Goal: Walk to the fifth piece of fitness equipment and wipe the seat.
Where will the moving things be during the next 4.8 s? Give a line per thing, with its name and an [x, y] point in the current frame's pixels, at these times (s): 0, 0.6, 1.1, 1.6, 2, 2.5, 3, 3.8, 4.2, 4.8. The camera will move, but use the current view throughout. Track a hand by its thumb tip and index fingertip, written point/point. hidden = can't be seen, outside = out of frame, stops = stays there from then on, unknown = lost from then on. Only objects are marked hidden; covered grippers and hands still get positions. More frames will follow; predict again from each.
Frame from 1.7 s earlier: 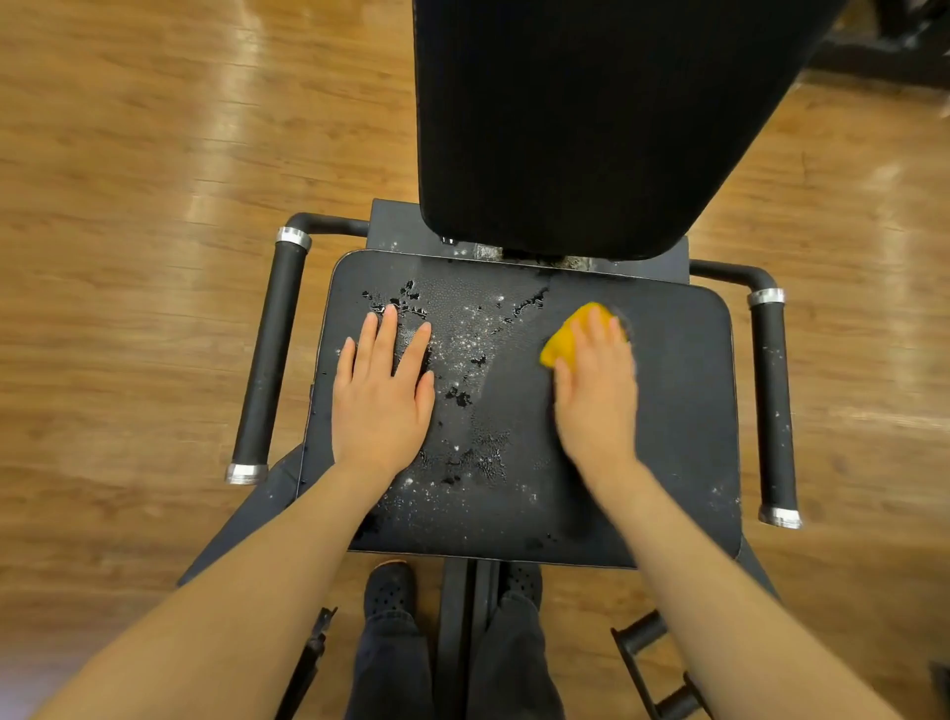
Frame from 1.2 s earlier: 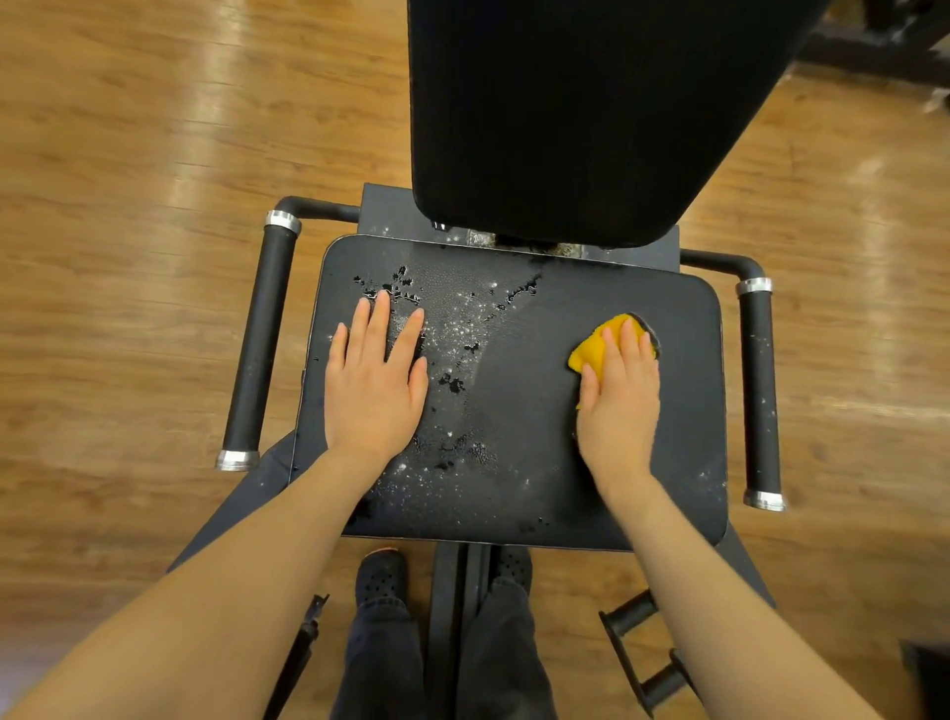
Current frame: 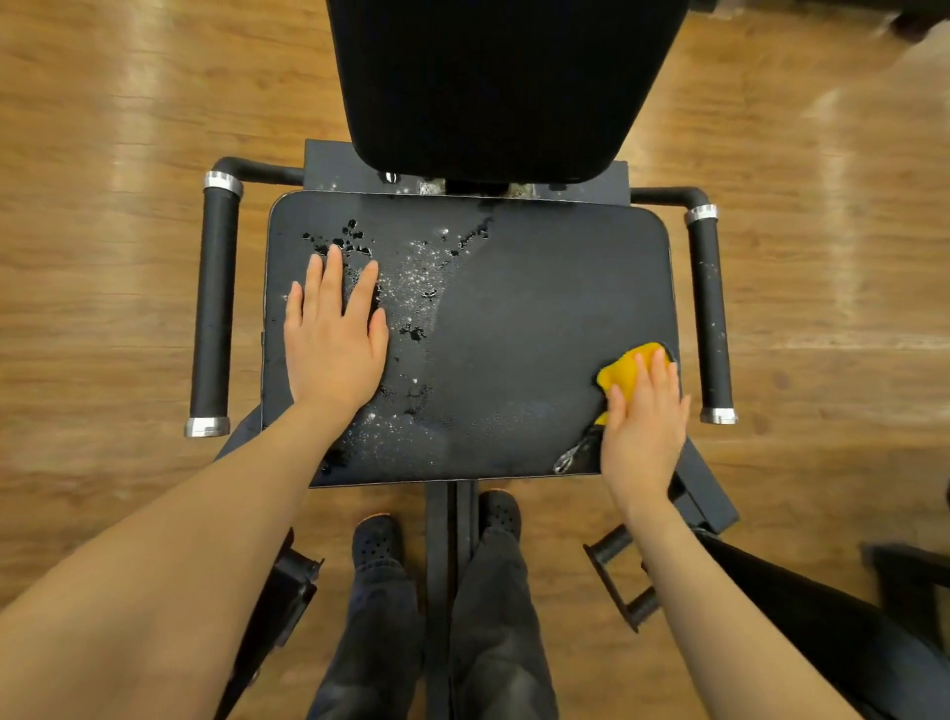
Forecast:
yellow sponge cloth with dark edging: [634, 383] [656, 405] [506, 444] [508, 281] [507, 310] [503, 305] [478, 265] [474, 284] [449, 240] [419, 246]
left hand: [372, 309]/[363, 264] [372, 310]/[362, 264] [371, 309]/[362, 264] [372, 311]/[363, 266] [420, 310]/[416, 269] [511, 349]/[500, 296] [498, 276]/[484, 244] [502, 302]/[472, 273] [466, 255]/[438, 234] [437, 256]/[409, 246]
right hand: [614, 389]/[641, 359] [641, 409]/[680, 382] [476, 471]/[498, 426] [485, 298]/[496, 256] [571, 310]/[573, 273] [573, 291]/[571, 252] [545, 284]/[541, 245] stops

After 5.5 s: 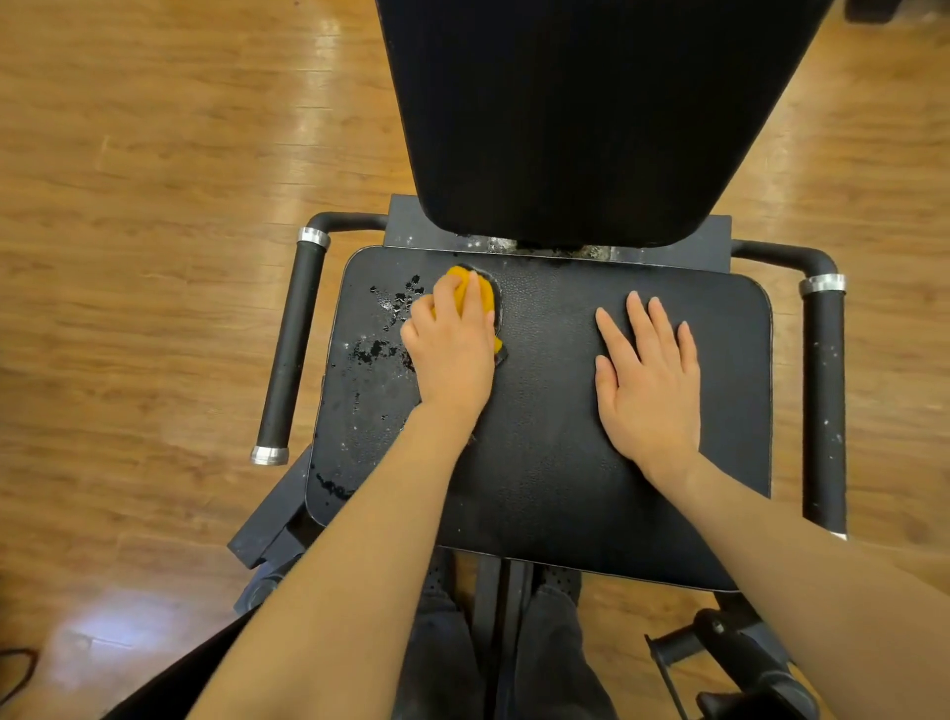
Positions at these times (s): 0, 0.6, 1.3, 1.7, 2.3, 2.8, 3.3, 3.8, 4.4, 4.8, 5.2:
yellow sponge cloth with dark edging: [468, 309] [446, 305] [462, 301] [517, 319] [500, 346] [448, 361] [387, 389] [352, 349] [372, 394] [366, 451] [445, 493]
left hand: [479, 323]/[461, 294] [457, 322]/[438, 293] [475, 316]/[461, 286] [539, 341]/[523, 301] [517, 364]/[503, 327] [466, 377]/[445, 346] [406, 403]/[382, 370] [370, 348]/[343, 319] [398, 401]/[373, 366] [398, 463]/[369, 421] [477, 511]/[456, 462]

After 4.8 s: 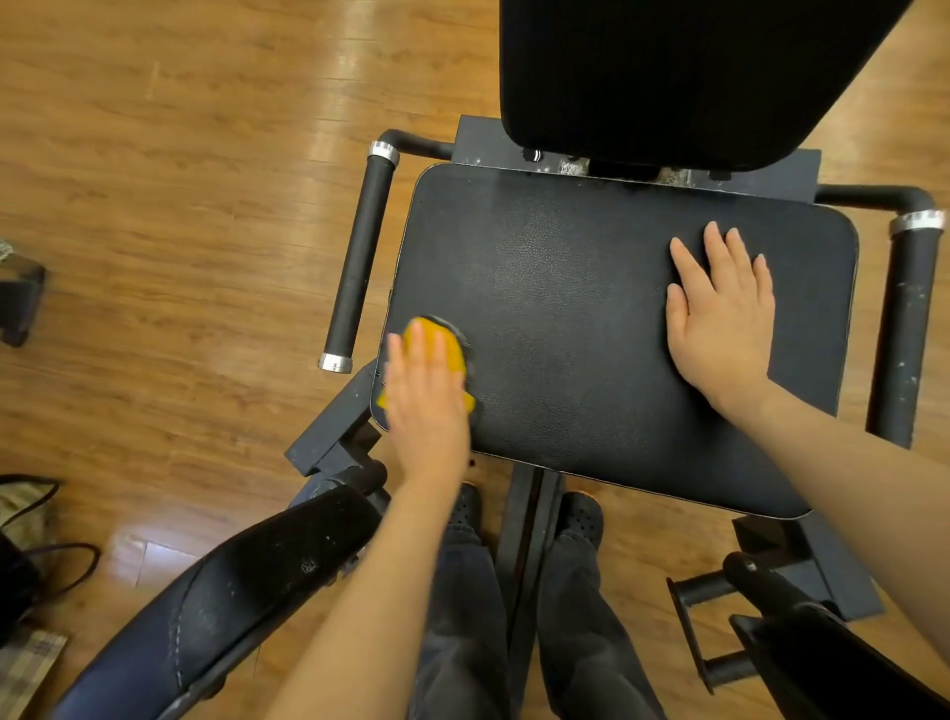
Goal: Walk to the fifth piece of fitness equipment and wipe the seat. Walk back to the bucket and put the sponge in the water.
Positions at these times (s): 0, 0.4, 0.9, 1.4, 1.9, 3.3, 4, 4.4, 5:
yellow sponge cloth with dark edging: [429, 364] [503, 408] [399, 355] [477, 476] [513, 712] outside outside outside outside
left hand: [458, 379]/[432, 337] [531, 430]/[515, 382] [414, 354]/[390, 328] [484, 467]/[478, 442] [530, 714]/[527, 689] outside outside outside outside
right hand: [681, 282]/[688, 239] [681, 282]/[685, 239] [670, 301]/[676, 260] [633, 570]/[624, 543] outside outside outside outside outside

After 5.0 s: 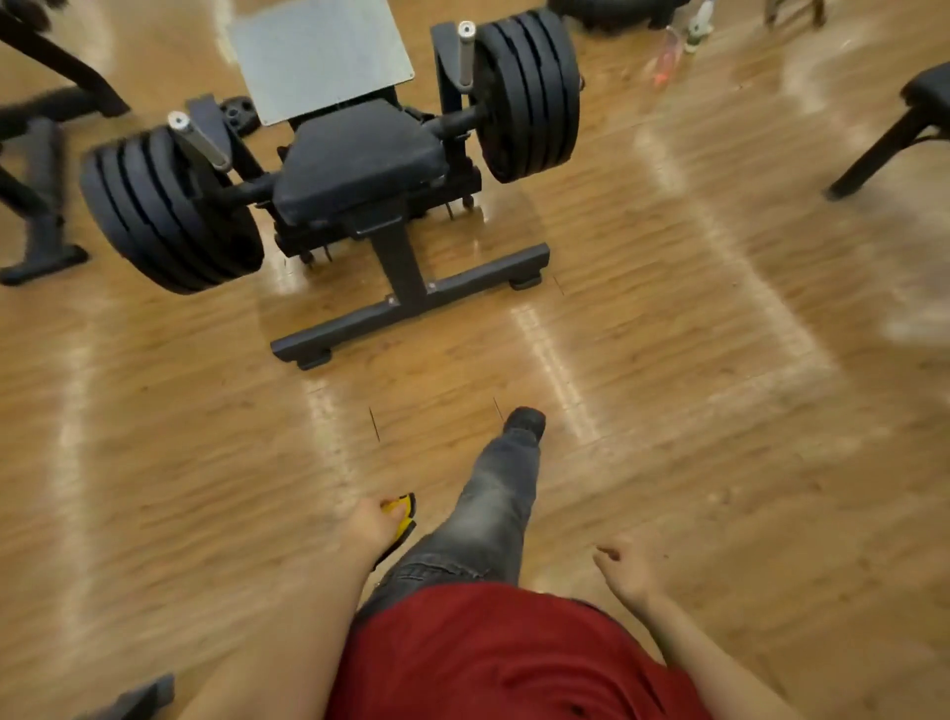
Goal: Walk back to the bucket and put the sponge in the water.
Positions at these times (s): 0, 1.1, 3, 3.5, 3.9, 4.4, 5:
yellow sponge cloth with dark edging: [396, 523] [542, 201] outside outside outside outside outside
left hand: [402, 505]/[400, 511] [536, 190]/[535, 208] outside outside outside outside outside
right hand: [586, 557]/[586, 564] [645, 105]/[637, 111] outside outside outside outside outside

